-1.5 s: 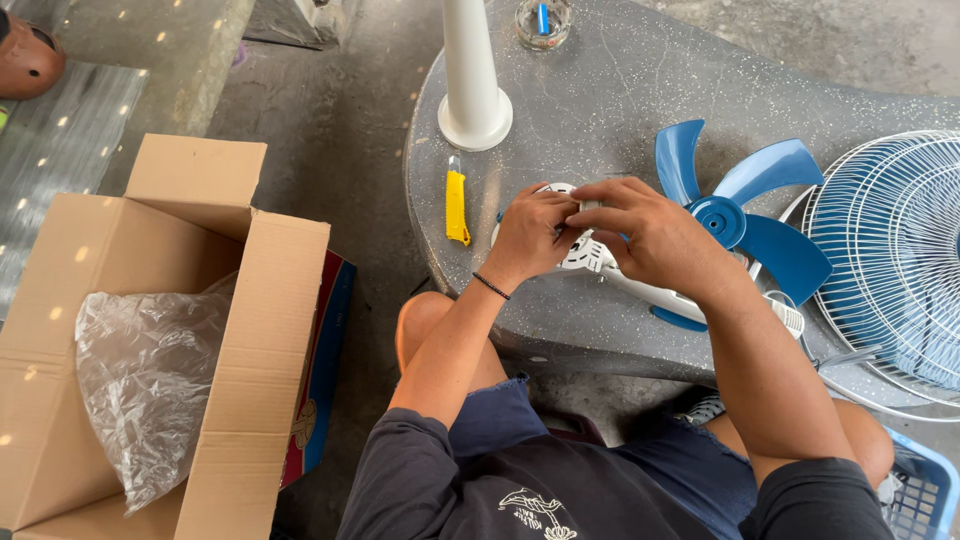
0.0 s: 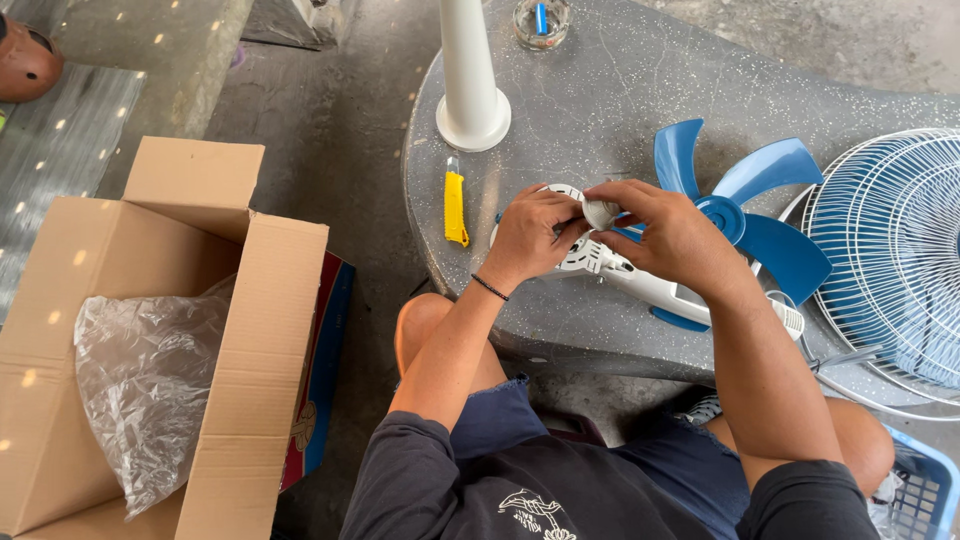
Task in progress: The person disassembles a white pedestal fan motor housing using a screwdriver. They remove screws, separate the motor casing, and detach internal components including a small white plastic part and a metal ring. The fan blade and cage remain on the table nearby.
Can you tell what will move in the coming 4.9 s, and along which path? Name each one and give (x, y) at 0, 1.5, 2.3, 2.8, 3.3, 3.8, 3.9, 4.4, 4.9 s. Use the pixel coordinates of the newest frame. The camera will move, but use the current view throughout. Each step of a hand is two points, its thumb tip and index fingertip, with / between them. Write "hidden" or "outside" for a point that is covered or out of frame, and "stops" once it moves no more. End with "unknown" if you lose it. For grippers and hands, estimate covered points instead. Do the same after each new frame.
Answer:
white fan motor with control column: (588, 255) (595, 245) (583, 249) (591, 254) (597, 256) (583, 246) (593, 250) (572, 247) (568, 248)
round white blade cap: (598, 214) (614, 172) stops
white lobed ring nut: hidden (568, 216) (571, 223) (573, 220) (573, 221) (584, 216) (591, 211) stops
left hand: (587, 224)/(587, 221) (581, 285)/(541, 169) (581, 281)/(549, 178) (586, 284)/(553, 179) (585, 285)/(554, 177) (584, 279)/(553, 172) stops
right hand: (588, 239)/(583, 191) (617, 169)/(623, 168) (584, 248)/(569, 208) (589, 246)/(581, 191) (594, 240)/(573, 210) (586, 244)/(564, 198) (594, 241)/(563, 195) (579, 246)/(561, 200) (574, 246)/(570, 195)

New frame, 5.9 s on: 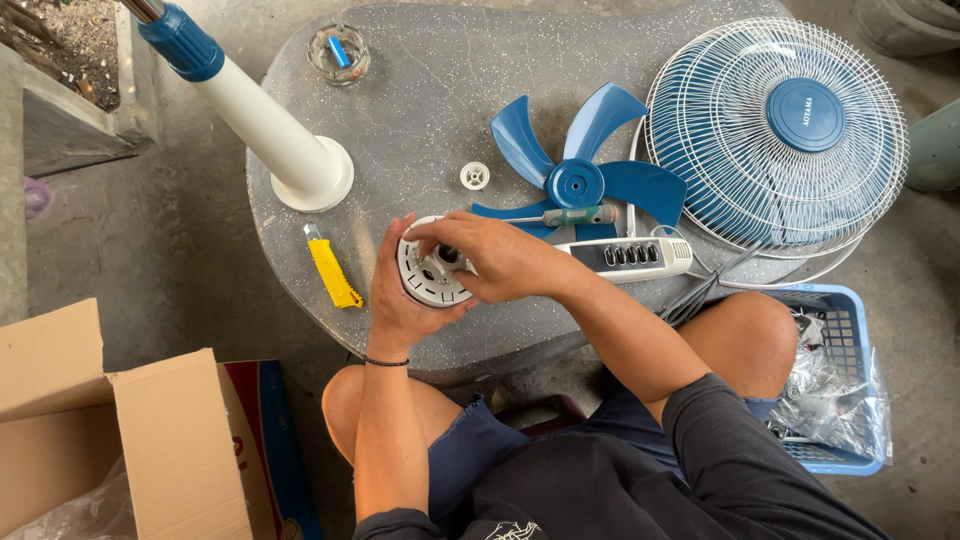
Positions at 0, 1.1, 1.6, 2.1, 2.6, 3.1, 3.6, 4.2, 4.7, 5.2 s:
white fan motor with control column: (453, 280) (474, 271) (474, 266) (474, 268) (476, 266) (486, 256) (484, 266) (487, 272) (472, 252) (474, 246)
white lobed ring nut: (446, 255) (481, 213) (550, 190) (501, 176) (496, 182) stops
left hand: (478, 304)/(395, 221) (478, 304)/(396, 220) (476, 304)/(389, 220) (478, 305)/(405, 220) (479, 319)/(388, 220) (462, 298)/(391, 228) (432, 283)/(361, 265) (442, 298)/(357, 272) (450, 284)/(347, 228) (450, 279)/(345, 223)
right hand: (454, 281)/(407, 229) (495, 240)/(469, 189) (541, 182)/(517, 159) (505, 181)/(496, 166) (560, 251)/(547, 218) (589, 267)/(584, 226) (617, 235)/(620, 218) (621, 239)/(615, 217) (599, 269)/(596, 221) (594, 274)/(591, 221)

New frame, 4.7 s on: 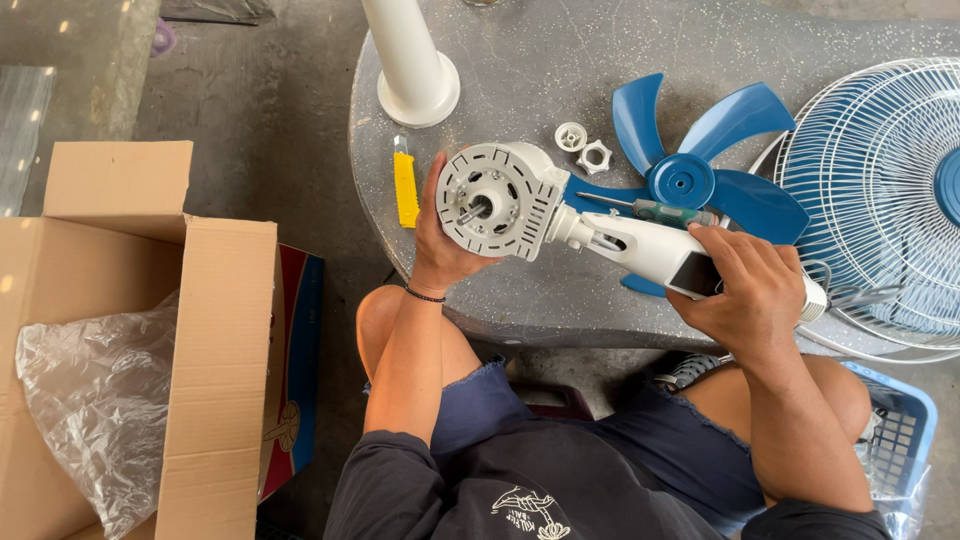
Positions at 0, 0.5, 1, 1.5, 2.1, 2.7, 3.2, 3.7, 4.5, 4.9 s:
white fan motor with control column: (552, 220) (556, 214) (563, 221) (554, 219) (567, 184) (507, 212) (529, 239) (529, 235) (539, 233) (538, 233)
left hand: (518, 245)/(439, 156) (519, 240)/(438, 150) (517, 230)/(444, 177) (517, 237)/(437, 170) (530, 208)/(508, 193) (475, 221)/(522, 174) (506, 249)/(542, 209) (516, 242)/(538, 208) (525, 243)/(545, 210) (524, 239)/(547, 208)
right hand: (674, 280)/(694, 230) (667, 284)/(688, 228) (670, 271)/(689, 225) (670, 260)/(696, 223) (662, 260)/(695, 216) (606, 290)/(626, 243) (563, 278)/(563, 256) (561, 253)/(572, 251) (565, 260)/(572, 249) (569, 265)/(575, 252)

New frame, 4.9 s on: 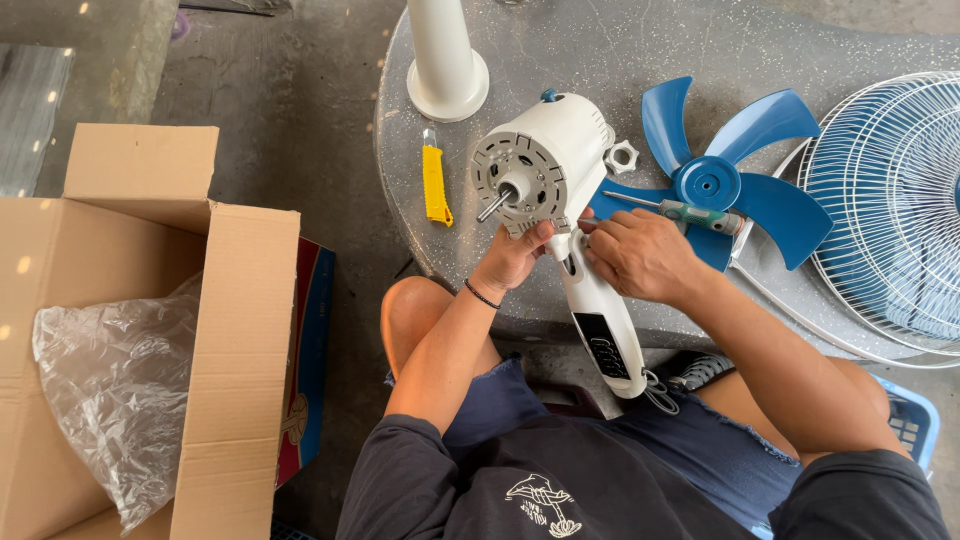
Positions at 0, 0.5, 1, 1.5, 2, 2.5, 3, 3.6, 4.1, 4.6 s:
white fan motor with control column: (558, 224) (557, 224) (555, 220) (556, 221) (521, 216) (516, 223) (514, 220) (522, 227) (517, 219) (513, 218)
green-handled screwdriver: (670, 208) (670, 208) (670, 208) (670, 208) (661, 206) (658, 256) (607, 237) (612, 240) (627, 253) (618, 249)
left hand: (545, 228)/(566, 200) (548, 227)/(569, 200) (545, 220)/(568, 195) (549, 224)/(572, 197) (480, 197)/(542, 190) (465, 198)/(533, 193) (475, 196)/(535, 200) (487, 210)/(541, 207) (485, 198)/(535, 202) (483, 196)/(532, 201)
right hand: (588, 255)/(594, 243) (592, 259)/(600, 245) (591, 250)/(597, 237) (588, 248)/(595, 240) (658, 228)/(663, 199) (650, 256)/(641, 230) (653, 251)/(603, 232) (621, 262)/(609, 231) (659, 272)/(632, 246) (651, 268)/(622, 244)

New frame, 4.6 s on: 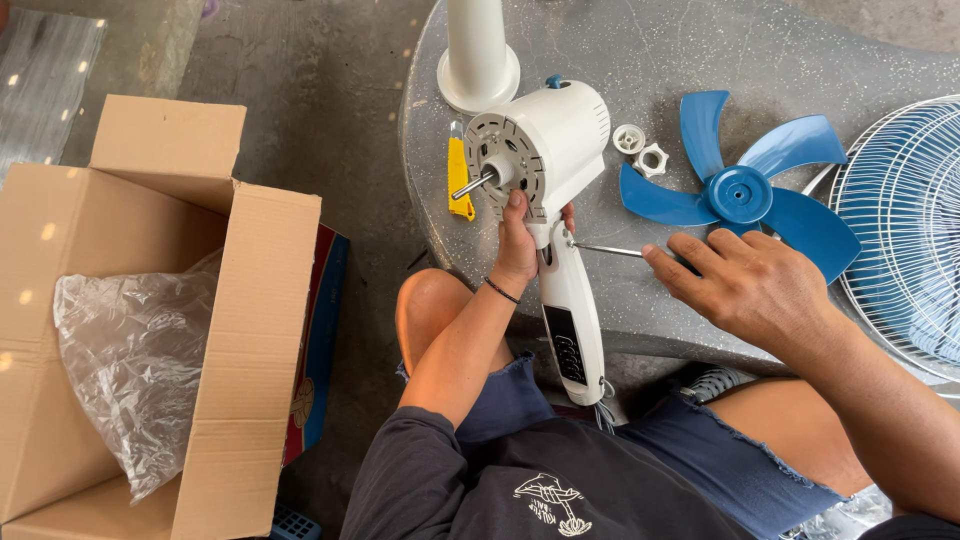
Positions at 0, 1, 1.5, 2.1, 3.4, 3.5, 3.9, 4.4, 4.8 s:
white fan motor with control column: (543, 216) (544, 219) (545, 219) (547, 218) (533, 217) (540, 214) (544, 235) (571, 218) (573, 219)
green-handled screwdriver: (653, 255) (655, 256) (653, 258) (655, 260) (705, 241) (703, 240) (702, 279) (702, 279) (693, 260)
left hand: (515, 192)/(563, 200) (518, 191)/(562, 200) (521, 193)/(563, 201) (524, 193)/(564, 203) (480, 198)/(559, 211) (481, 191)/(562, 196) (482, 210)/(560, 194) (572, 228)/(568, 199) (591, 235)/(560, 186)
right hand: (684, 276)/(656, 250) (661, 279)/(686, 252) (662, 289)/(682, 249) (651, 281)/(670, 260) (693, 269)/(716, 235) (693, 269)/(717, 235) (622, 288)/(637, 241) (586, 225)/(607, 198) (608, 208)/(612, 193)

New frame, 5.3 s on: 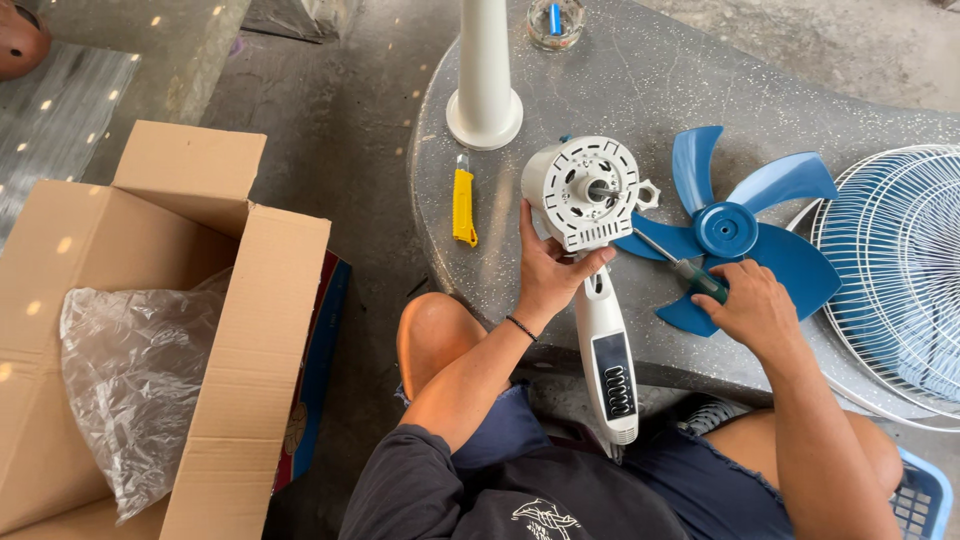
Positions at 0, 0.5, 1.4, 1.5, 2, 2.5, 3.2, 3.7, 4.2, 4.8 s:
white fan motor with control column: (591, 240) (588, 235) (580, 237) (581, 239) (604, 249) (602, 282) (608, 299) stops
green-handled screwdriver: (684, 270) (715, 252) (678, 259) (681, 260) (669, 266) (744, 261) (709, 268) (710, 263) (698, 249) (711, 246)
left hand: (603, 253)/(522, 199) (601, 243)/(529, 212) (581, 263)/(510, 164) (573, 261)/(518, 163) (591, 272)/(555, 161) (600, 305)/(577, 195) (614, 318)/(604, 219) stops
right hand: (697, 300)/(715, 272) (712, 278)/(731, 271) (680, 286)/(690, 275) (684, 286)/(689, 274) (673, 290)/(684, 272) (759, 294)/(773, 265) (740, 306)/(749, 267) (734, 285)/(748, 272) (738, 283)/(717, 253) (746, 285)/(762, 247)

